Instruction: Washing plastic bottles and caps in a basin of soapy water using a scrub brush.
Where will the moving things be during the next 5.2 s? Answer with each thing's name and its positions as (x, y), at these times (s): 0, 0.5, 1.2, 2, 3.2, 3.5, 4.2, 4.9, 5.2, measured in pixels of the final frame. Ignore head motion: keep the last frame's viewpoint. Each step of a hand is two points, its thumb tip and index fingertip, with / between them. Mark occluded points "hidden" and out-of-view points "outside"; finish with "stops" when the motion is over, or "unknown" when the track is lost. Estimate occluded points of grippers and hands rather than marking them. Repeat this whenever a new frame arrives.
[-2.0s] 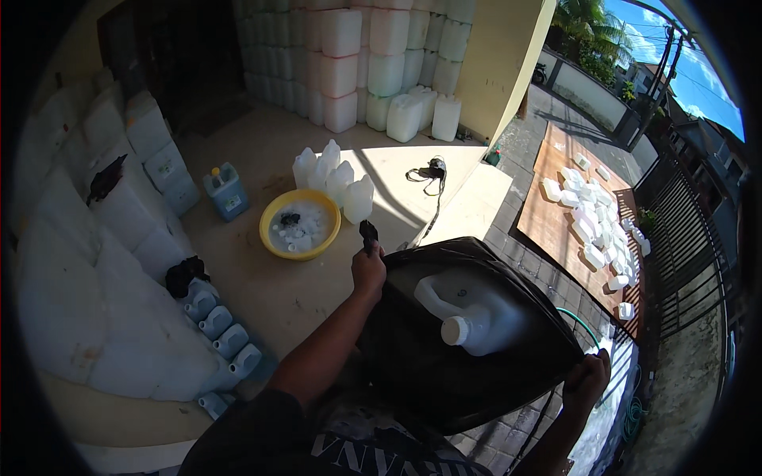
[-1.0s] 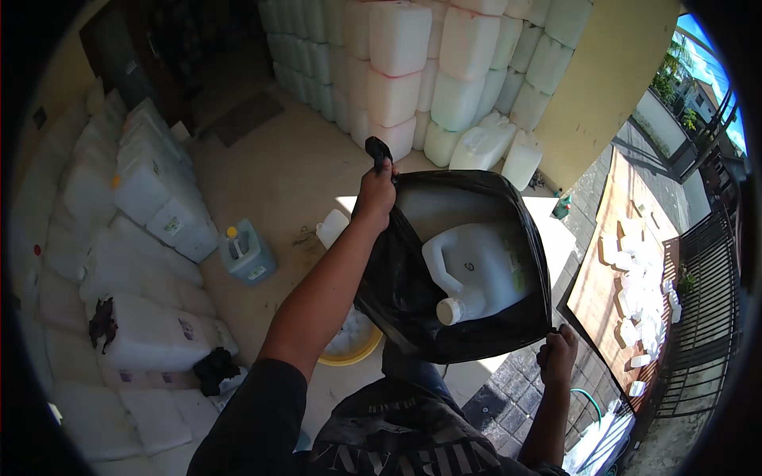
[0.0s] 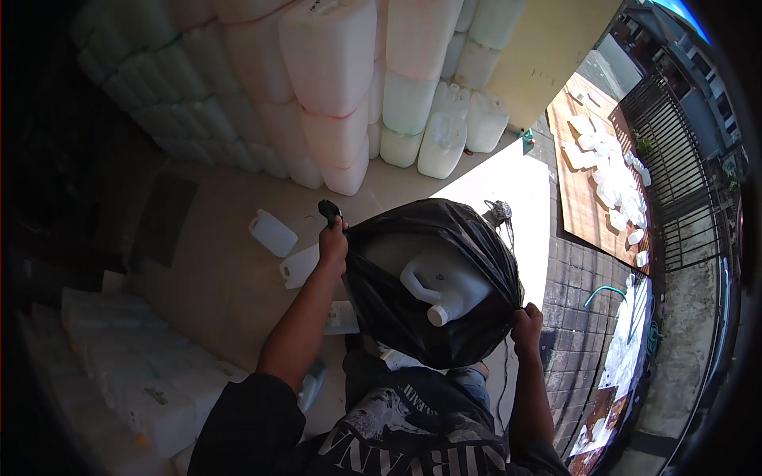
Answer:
large black plastic bag: (431, 283) (377, 299) (468, 379) (586, 398) (463, 300) (425, 292) (409, 282) (420, 296) (416, 309)
white plastic jerrycan marked G: (445, 281) (369, 317) (480, 372) (598, 404) (408, 319) (372, 318) (366, 320) (378, 318) (365, 342)
white screw cap: (437, 315) (351, 345) (447, 383) (573, 416) (377, 324) (347, 327) hidden hidden hidden
left hand: (335, 215)/(347, 222) (300, 236)/(309, 248) (423, 236)/(432, 250) (610, 311)/(608, 323) (408, 225)/(404, 236) (360, 230)/(358, 240) (359, 296)/(357, 292) (379, 289)/(377, 287) (384, 290)/(384, 284)
right hand: (518, 311)/(522, 317) (449, 358)/(448, 361) (548, 405)/(547, 414) outside (416, 354)/(415, 358) (389, 345)/(390, 347) (384, 343)/(391, 343) (386, 346)/(386, 350) (378, 351)/(383, 350)

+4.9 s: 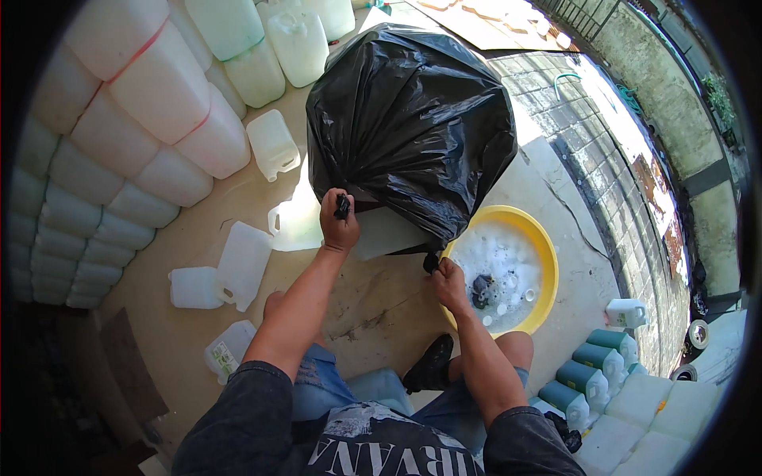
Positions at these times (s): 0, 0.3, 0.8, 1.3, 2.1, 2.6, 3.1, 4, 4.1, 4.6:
large black plastic bag: (411, 131) (419, 142) (416, 141) (431, 151) stops
white plastic jerrycan marked G: (386, 234) (404, 286) (404, 286) (396, 272) (415, 263) (460, 258) (488, 250) (461, 314) (461, 312) (452, 301)
white screw cap: hidden hidden hidden hidden (357, 285) (403, 201) (481, 195) (489, 289) stops
yellow plastic basin: (498, 273) (498, 273) (498, 273) (498, 273) (498, 273) (493, 271) (485, 287) (492, 293) stops
left hand: (350, 195)/(345, 195) (358, 194)/(351, 190) (374, 193)/(355, 180) (386, 305)/(378, 307) (384, 288)/(379, 281) (424, 228)/(403, 225) (470, 228)/(458, 208) (466, 303)/(474, 282) (466, 302)/(475, 282) (461, 292)/(472, 272)
right hand: (434, 270)/(440, 275) (432, 288)/(436, 280) (450, 318)/(457, 305) (490, 305)/(492, 289) (473, 310)/(476, 304) (463, 325)/(463, 326) (449, 341)/(449, 341) (484, 308)/(489, 293) (486, 312)/(488, 295) (502, 302)/(493, 290)

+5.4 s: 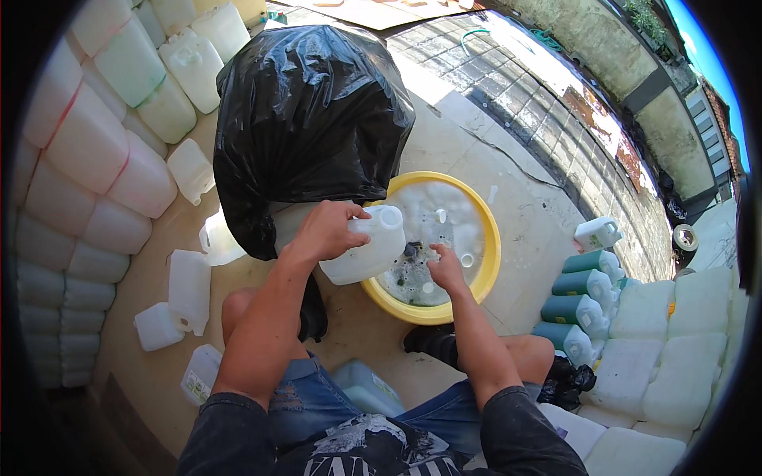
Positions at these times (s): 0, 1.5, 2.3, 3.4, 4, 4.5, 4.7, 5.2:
white plastic jerrycan marked G: (363, 248) (361, 254) (356, 228) (373, 231) (367, 243) (359, 224) (363, 225) (383, 229)
dark scrubbing pad: (412, 251) (386, 229) (385, 242) (397, 185) (379, 220) (470, 235) (464, 252) (418, 194)
left hand: (366, 240)/(365, 219) (366, 247)/(364, 225) (390, 264)/(373, 245) (364, 241)/(369, 212) (366, 234)/(358, 223) (335, 228)/(330, 220) (336, 229)/(331, 224) (359, 223)/(361, 216)
right hand: (430, 261)/(432, 242) (392, 191)/(389, 205) (390, 251)/(385, 229) (401, 177)/(394, 186) (371, 226)/(379, 224) (474, 235)/(473, 227) (461, 265)/(462, 260) (414, 213)/(414, 199)

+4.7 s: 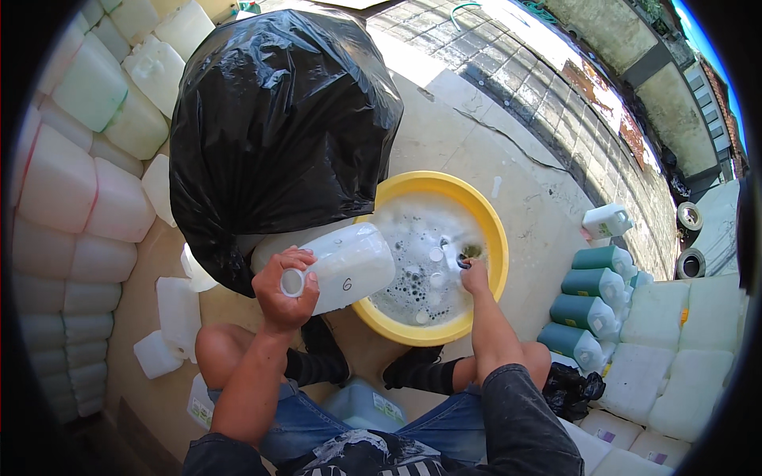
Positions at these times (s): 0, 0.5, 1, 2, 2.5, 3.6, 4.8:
white plastic jerrycan marked G: (343, 267) (368, 269) (330, 277) (338, 287) (353, 279) (350, 289) (374, 285)
dark scrubbing pad: (467, 257) (407, 222) (343, 242) (296, 300) (399, 259) (390, 262) (335, 280)
left hand: (311, 274)/(303, 269) (337, 263)/(339, 255) (299, 267)/(301, 262) (292, 318)/(282, 298) (329, 317)/(326, 302) (318, 309)/(318, 294) (316, 311)/(315, 301)
right hand: (465, 269)/(465, 263) (406, 244)/(405, 226) (349, 273)/(345, 241) (307, 330)/(294, 306) (399, 252)/(404, 245) (389, 259)/(394, 243) (328, 295)/(333, 271)

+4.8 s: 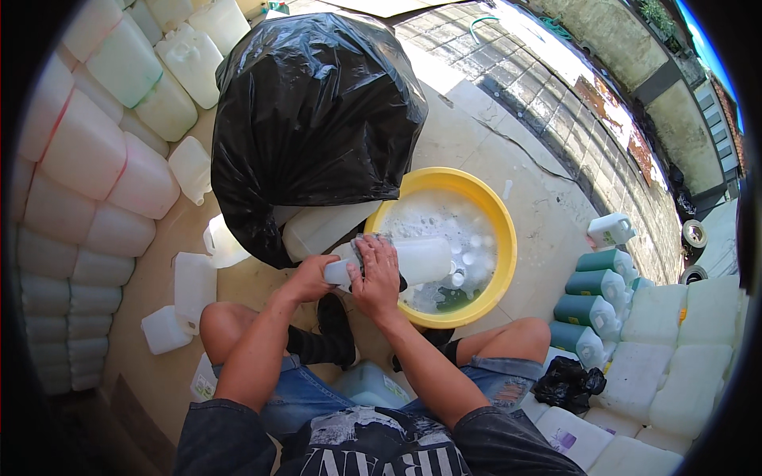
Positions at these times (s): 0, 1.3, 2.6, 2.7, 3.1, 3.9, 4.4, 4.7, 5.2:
white plastic jerrycan marked G: (396, 262) (366, 268) (358, 258) (359, 257) (369, 258) (382, 269) (367, 269) (369, 268) (384, 267)
dark scrubbing pad: (362, 253) (360, 259) (448, 243) (489, 237) (458, 249) (369, 237) (424, 285) (428, 279) (401, 237)
left hand: (340, 283)/(341, 274) (319, 257)/(321, 266) (324, 262)/(309, 256) (323, 260)/(310, 255) (335, 267)/(323, 261) (346, 286)/(340, 268) (324, 272)/(316, 266) (331, 274)/(322, 266) (369, 277)/(358, 261)
right hand: (354, 267)/(361, 246) (360, 287)/(358, 263) (448, 240)/(455, 235) (483, 246)/(488, 241) (461, 247)/(464, 242) (374, 258)/(366, 238) (426, 262)/(416, 259) (429, 250)/(412, 251) (394, 243)/(397, 229)

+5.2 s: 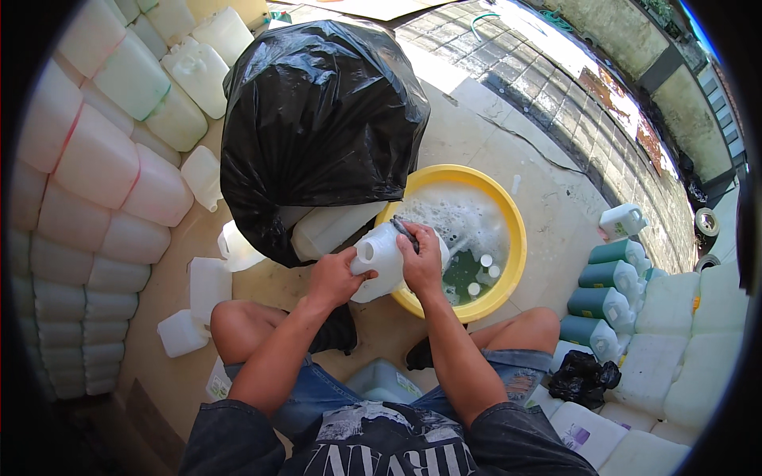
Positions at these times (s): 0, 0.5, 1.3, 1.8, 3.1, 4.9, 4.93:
white plastic jerrycan marked G: (391, 262) (352, 270) (341, 274) (350, 278) (201, 226) stops
dark scrubbing pad: (405, 232) (375, 271) (348, 283) (400, 249) (448, 268) stops
white plastic jerrycan: (330, 228) (330, 228) (330, 228) (330, 228) (329, 228) (368, 148) (367, 145)
left hand: (377, 273)/(365, 258) (373, 313)/(352, 278) (319, 275)/(310, 258) (323, 289)/(321, 263) (241, 275)/(223, 283) (371, 201)/(370, 184) (373, 197)/(371, 181)
right hand: (400, 239)/(403, 225) (383, 287)/(378, 270) (343, 309)/(343, 279) (405, 238)/(396, 238) (357, 236)/(367, 228) (399, 188)/(380, 174) (402, 186)/(385, 168)

